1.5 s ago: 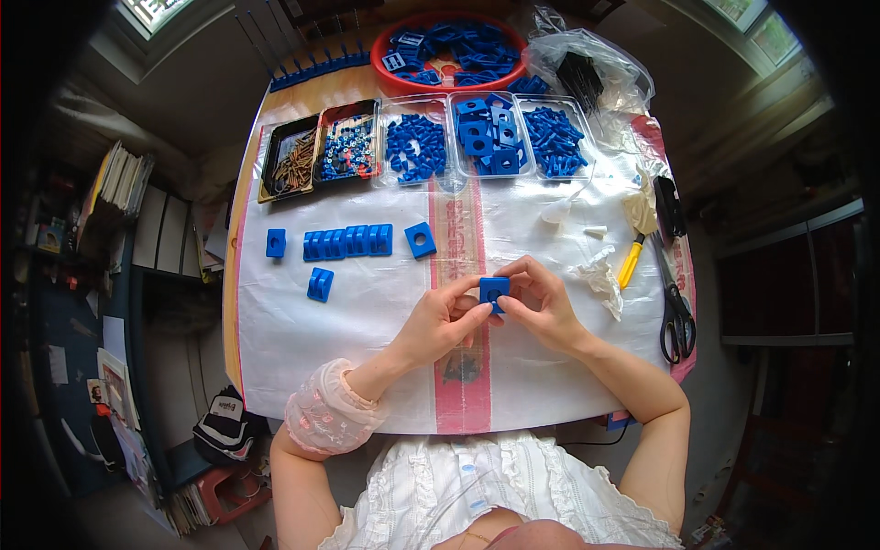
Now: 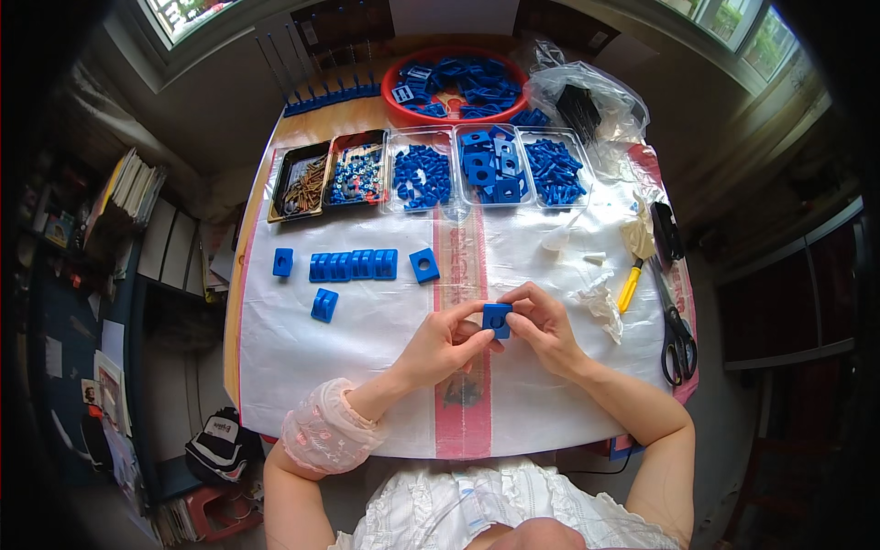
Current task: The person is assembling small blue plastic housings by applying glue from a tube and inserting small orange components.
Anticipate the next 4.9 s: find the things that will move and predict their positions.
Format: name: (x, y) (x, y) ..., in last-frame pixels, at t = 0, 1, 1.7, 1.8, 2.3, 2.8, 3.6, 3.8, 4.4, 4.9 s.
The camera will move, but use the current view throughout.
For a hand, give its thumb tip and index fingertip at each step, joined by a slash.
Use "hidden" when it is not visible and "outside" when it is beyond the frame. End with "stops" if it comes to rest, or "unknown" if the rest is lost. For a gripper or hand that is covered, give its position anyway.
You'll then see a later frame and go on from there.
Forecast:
right hand: (510, 319)/(503, 305) (510, 319)/(510, 306) (502, 326)/(502, 310) (502, 327)/(502, 311) (502, 327)/(500, 311) (510, 318)/(502, 302) (525, 297)/(514, 292) (537, 290)/(532, 292) (537, 289)/(529, 294) (529, 304)/(535, 284)

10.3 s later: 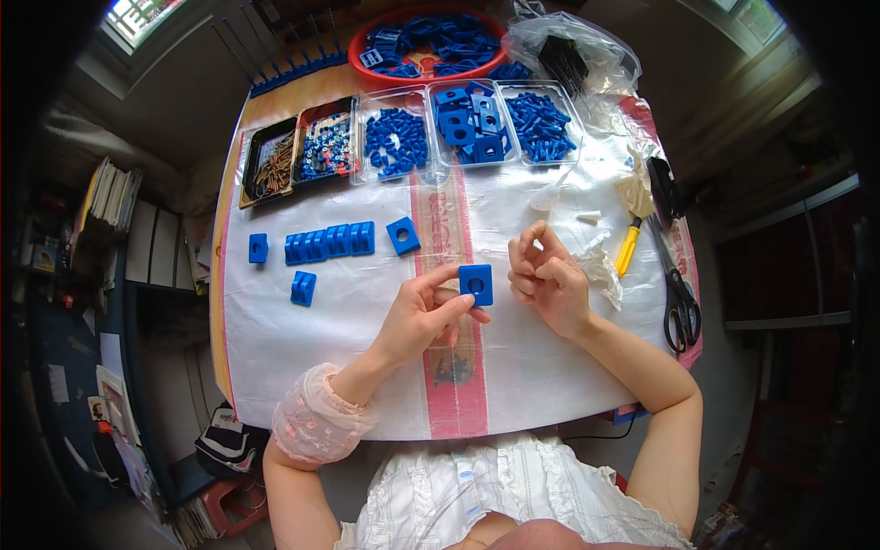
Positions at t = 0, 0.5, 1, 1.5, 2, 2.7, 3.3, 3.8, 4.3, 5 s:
right hand: (538, 276)/(531, 249) (530, 274)/(529, 243) (527, 267)/(529, 244) (522, 257)/(521, 246) (531, 250)/(532, 247) (537, 239)/(530, 244) (535, 245)/(525, 242) stops

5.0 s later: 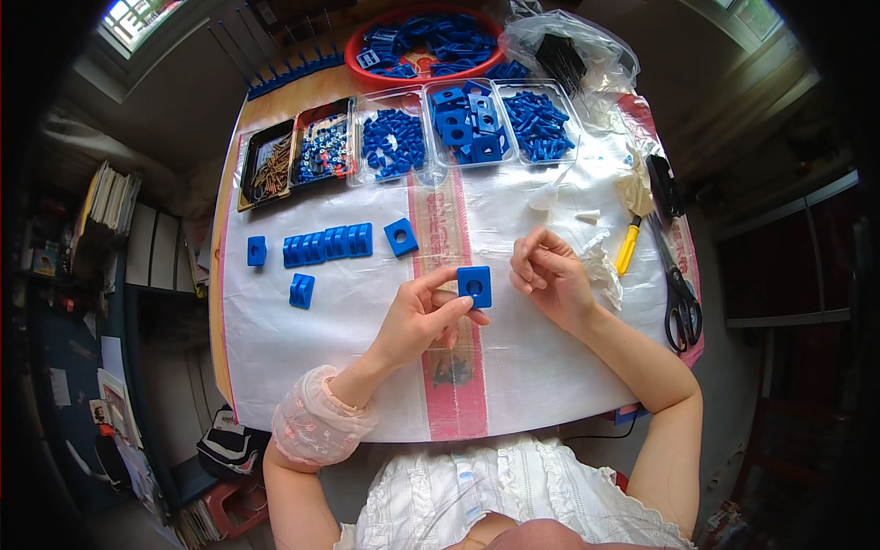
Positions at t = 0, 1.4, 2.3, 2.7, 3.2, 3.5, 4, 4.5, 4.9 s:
blue plastic housing with round hole: (474, 286) (214, 266) (236, 258) stops
left hand: (469, 303)/(479, 279) (218, 272)/(216, 261) (218, 268)/(216, 257) (476, 298)/(482, 288) (486, 295)/(494, 284) (485, 297)/(494, 287) (484, 298)/(491, 295) (484, 303)/(483, 299) (482, 301)/(474, 288)
right hand: (530, 249)/(524, 242) (505, 281)/(506, 277) (503, 279)/(502, 276) (500, 277)/(501, 280) (496, 288)/(505, 288) (496, 291)/(504, 292) (495, 299)/(501, 297) stops

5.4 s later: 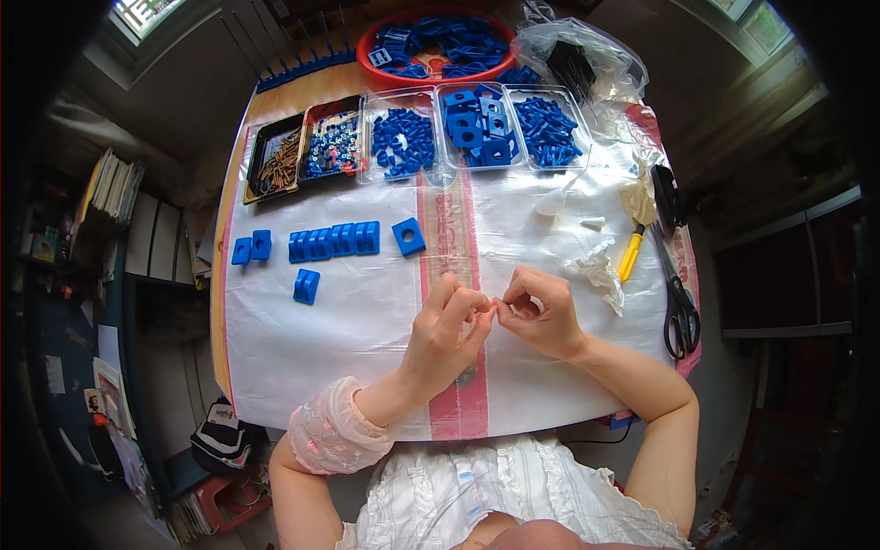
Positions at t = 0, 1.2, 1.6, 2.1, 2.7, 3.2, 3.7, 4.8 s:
left hand: (493, 309)/(482, 308) (490, 309)/(477, 307) (488, 306)/(473, 305) (490, 310)/(480, 310) (484, 306)/(468, 307) (498, 310)/(503, 294) stops
right hand: (498, 304)/(514, 306) (497, 306)/(511, 307) (496, 302)/(511, 305) (498, 309)/(510, 311) (495, 301)/(507, 303) (500, 299)/(514, 282) (498, 306)/(518, 275) (500, 304)/(518, 270)

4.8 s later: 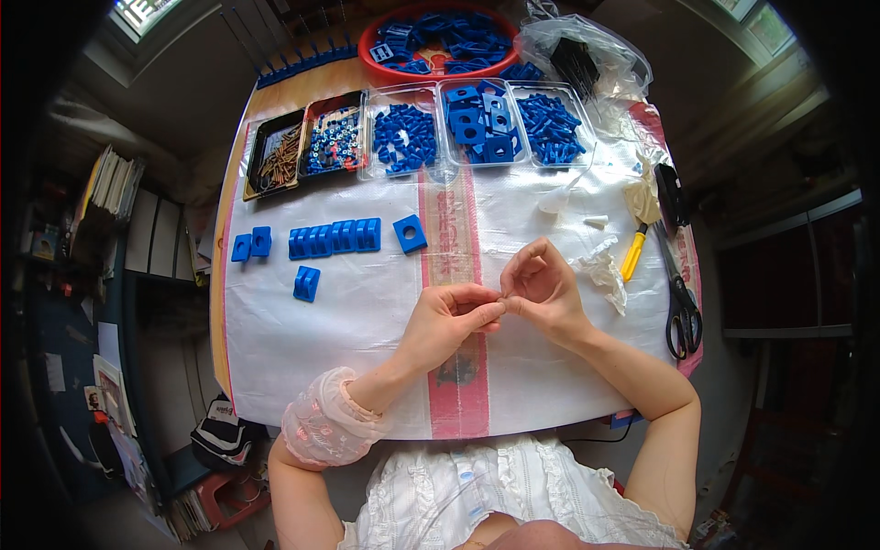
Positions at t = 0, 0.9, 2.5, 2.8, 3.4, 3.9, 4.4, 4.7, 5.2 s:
left hand: (499, 307)/(504, 298) (499, 309)/(505, 301) (490, 294)/(499, 301) (489, 293)/(499, 301) (495, 301)/(497, 299) (480, 287)/(475, 278) (476, 292)/(467, 306) (477, 295)/(469, 307) (476, 290)/(466, 300)
right hand: (502, 302)/(521, 269) (504, 306)/(514, 269) (556, 232)/(552, 250) (561, 224)/(563, 245) (541, 251)/(537, 275) (504, 297)/(484, 269) (502, 301)/(482, 273) stops

